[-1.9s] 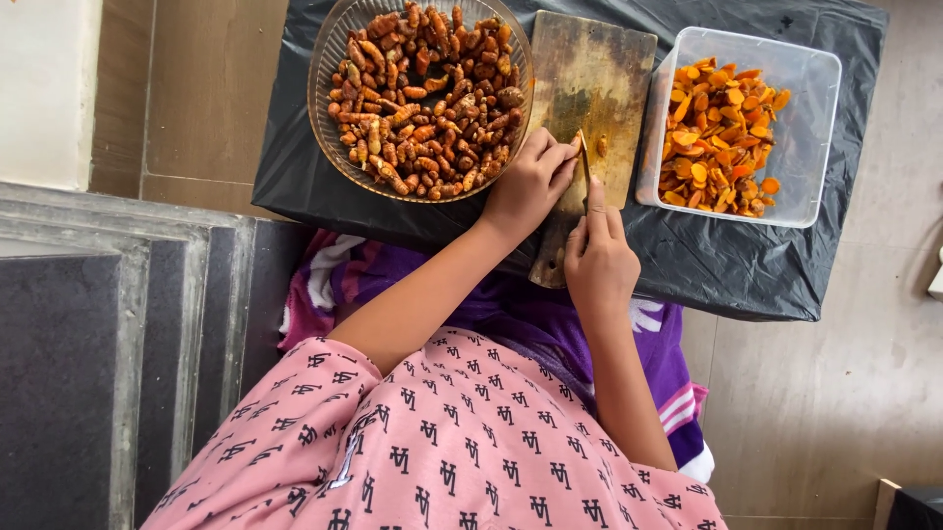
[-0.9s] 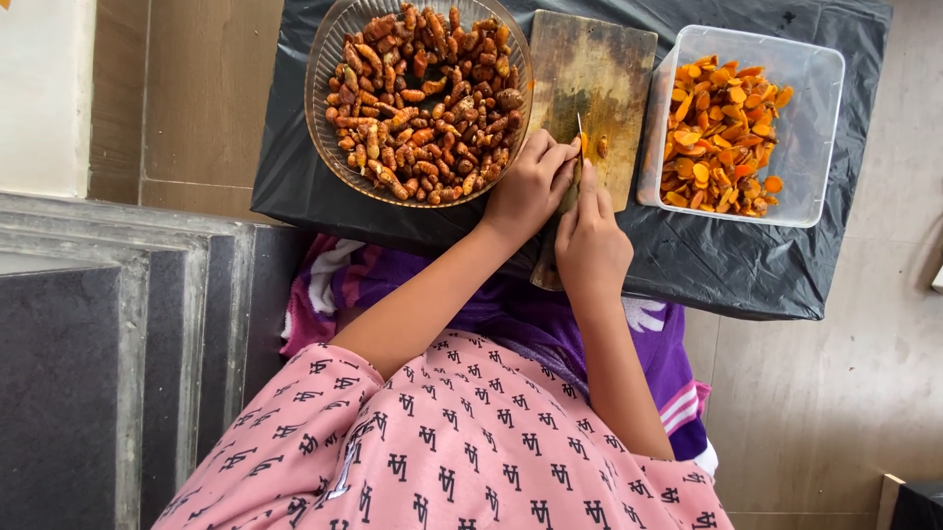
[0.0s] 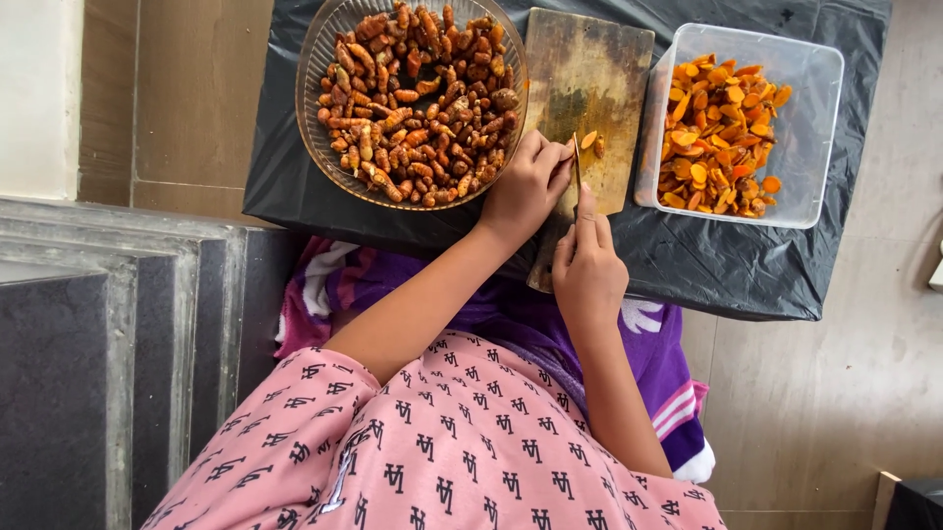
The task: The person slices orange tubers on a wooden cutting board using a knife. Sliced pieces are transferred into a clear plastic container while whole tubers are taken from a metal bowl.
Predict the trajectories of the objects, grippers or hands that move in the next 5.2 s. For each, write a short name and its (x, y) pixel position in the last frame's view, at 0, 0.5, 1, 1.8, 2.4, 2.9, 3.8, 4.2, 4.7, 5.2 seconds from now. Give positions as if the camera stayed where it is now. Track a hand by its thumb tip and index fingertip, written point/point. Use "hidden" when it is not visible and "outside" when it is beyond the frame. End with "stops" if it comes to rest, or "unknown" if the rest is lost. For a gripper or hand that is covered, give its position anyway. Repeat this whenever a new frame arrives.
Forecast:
small black-handled knife: (578, 178) (575, 167) (576, 180) (580, 195) (577, 177) (574, 172) (579, 189) stops
right hand: (577, 228)/(585, 182) (573, 215)/(583, 169) (577, 232)/(588, 188) (581, 242)/(587, 203) (580, 223)/(587, 179) (579, 215)/(584, 171) (584, 235)/(588, 188) (583, 247)/(588, 205) (586, 241)/(590, 198) (585, 231)/(587, 191)

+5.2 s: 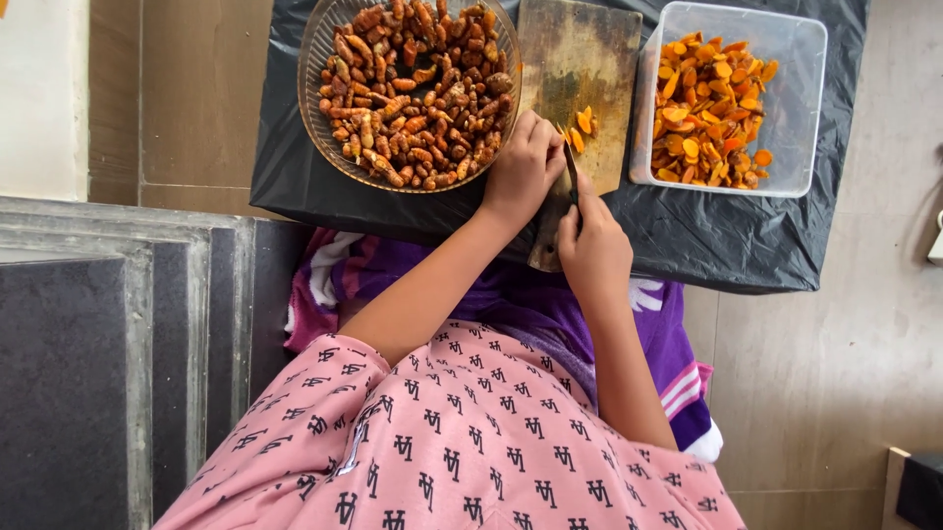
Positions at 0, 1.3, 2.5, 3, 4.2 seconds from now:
small black-handled knife: (572, 174) (586, 161) (571, 184) (586, 153) (571, 155)
orange turmeric tuber: hidden (416, 27) (560, 160) (562, 132) (561, 131)
left hand: (559, 147)/(552, 149) (408, 47)/(415, 29) (565, 177)/(566, 149) (562, 148)/(557, 133) (562, 147)/(557, 138)
right hand: (580, 209)/(580, 169) (592, 201)/(598, 173) (578, 203)/(577, 172) (592, 193)/(596, 154) (572, 203)/(579, 158)

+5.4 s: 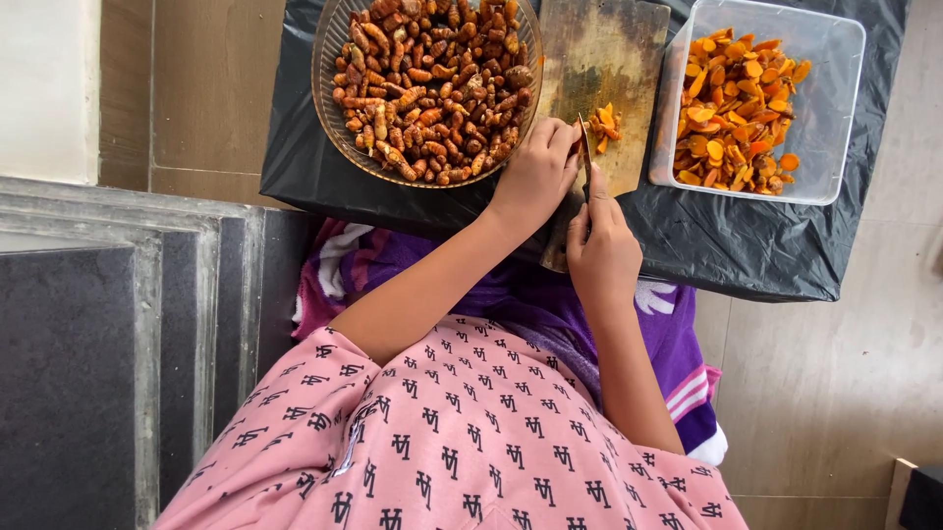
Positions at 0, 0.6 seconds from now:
right hand: (588, 209)/(595, 163) (593, 225)/(599, 184)

